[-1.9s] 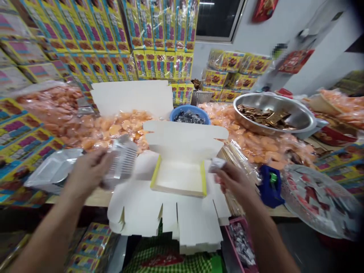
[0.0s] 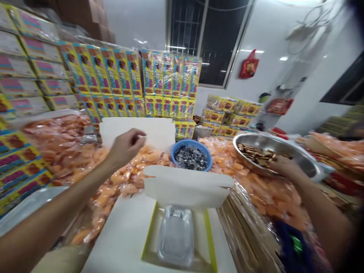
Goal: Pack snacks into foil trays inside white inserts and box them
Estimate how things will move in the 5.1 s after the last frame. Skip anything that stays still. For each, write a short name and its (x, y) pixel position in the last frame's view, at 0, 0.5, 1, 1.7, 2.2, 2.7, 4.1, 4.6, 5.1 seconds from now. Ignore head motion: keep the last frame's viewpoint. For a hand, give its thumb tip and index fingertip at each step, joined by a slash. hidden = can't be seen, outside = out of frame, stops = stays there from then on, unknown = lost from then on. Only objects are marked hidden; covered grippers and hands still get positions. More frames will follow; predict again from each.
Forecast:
yellow printed snack box: (181, 227) (181, 227) (181, 227) (181, 227) (181, 227) (181, 227) (181, 227) (181, 227) (183, 219)
foil tray: (177, 235) (177, 235) (177, 235) (175, 227) (178, 226) (178, 226) (178, 231) (173, 229) (158, 269)
dark round wrapped snack: hidden hidden (141, 138) (174, 218) (175, 218) (175, 218) hidden hidden hidden
gold foil packet: hidden hidden (218, 224) (188, 233) (167, 239) stops
wrapped orange snack: hidden hidden hidden hidden hidden (213, 214) (198, 228) (196, 238) (190, 260)
small wrapped orange snack: hidden hidden hidden hidden hidden (94, 224) (180, 217) (177, 217) (176, 223)

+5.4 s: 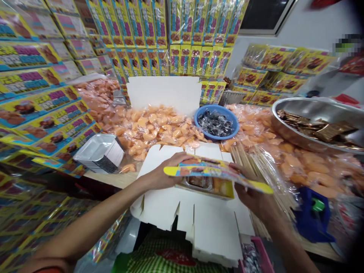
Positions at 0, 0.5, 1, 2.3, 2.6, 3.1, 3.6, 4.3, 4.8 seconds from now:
yellow printed snack box: (209, 176) (207, 170) (207, 167) (203, 171) (203, 183) (208, 205) (212, 196) (211, 197) (209, 200)
left hand: (184, 174)/(195, 159) (186, 176)/(184, 155) (188, 166)/(185, 153) (187, 172)/(187, 155) (186, 182)/(184, 165) (195, 211)/(215, 201) (204, 201)/(226, 200) (219, 210)/(225, 206) (221, 217)/(231, 211)
right hand: (236, 179)/(230, 169) (242, 173)/(233, 164) (239, 154)/(245, 164) (234, 182)/(225, 164) (240, 193)/(229, 177) (242, 229)/(229, 208) (328, 226)/(322, 229) (290, 242)/(284, 233) (231, 212)/(241, 191)

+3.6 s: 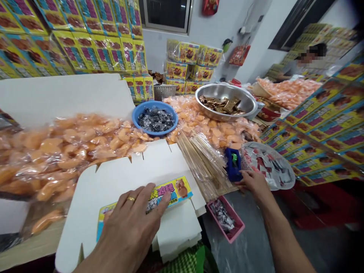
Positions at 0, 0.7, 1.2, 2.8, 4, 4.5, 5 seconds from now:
yellow printed snack box: (154, 202) (151, 204) (150, 208) (145, 205) (36, 207) hidden hidden
left hand: (147, 211)/(168, 196) (161, 212)/(166, 204) (162, 219)/(170, 207) (124, 233)/(126, 223) (59, 223)/(58, 215) unknown
right hand: (240, 171)/(239, 174) (216, 202)/(215, 196) (170, 209)/(181, 179) (169, 240)/(171, 204) unknown

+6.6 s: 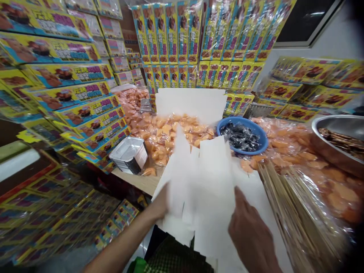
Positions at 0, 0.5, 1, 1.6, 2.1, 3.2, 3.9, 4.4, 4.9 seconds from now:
yellow printed snack box: (202, 190) (233, 188) (204, 191) (218, 185) (196, 165) (212, 152) (240, 182) (227, 189) (223, 182)
left hand: (175, 180)/(181, 168) (223, 244)/(211, 182) (189, 198)/(191, 181) (191, 194)/(198, 174) (184, 177)/(174, 159) (198, 182)/(197, 177) (199, 160)/(197, 166) (201, 207)/(195, 200) (187, 206)/(196, 178)

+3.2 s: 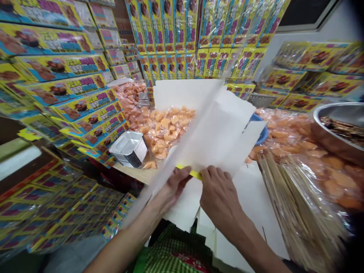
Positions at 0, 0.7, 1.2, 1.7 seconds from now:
yellow printed snack box: (210, 144) (239, 172) (226, 179) (222, 173)
left hand: (196, 172)/(196, 168) (198, 151)/(196, 158) (200, 196)/(195, 190) (187, 196)/(195, 169)

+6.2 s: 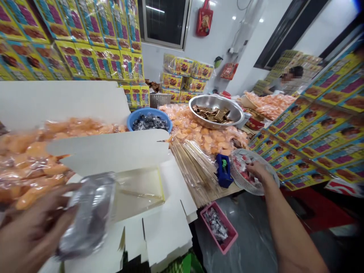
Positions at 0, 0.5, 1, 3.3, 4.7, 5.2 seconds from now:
foil tray: hidden (122, 193) (143, 180) (139, 183) (132, 184) (132, 184)
small white and red sachets: hidden hidden (202, 169) (138, 188) hidden hidden
gold foil packet: hidden hidden hidden (175, 155) (134, 184) (134, 184)

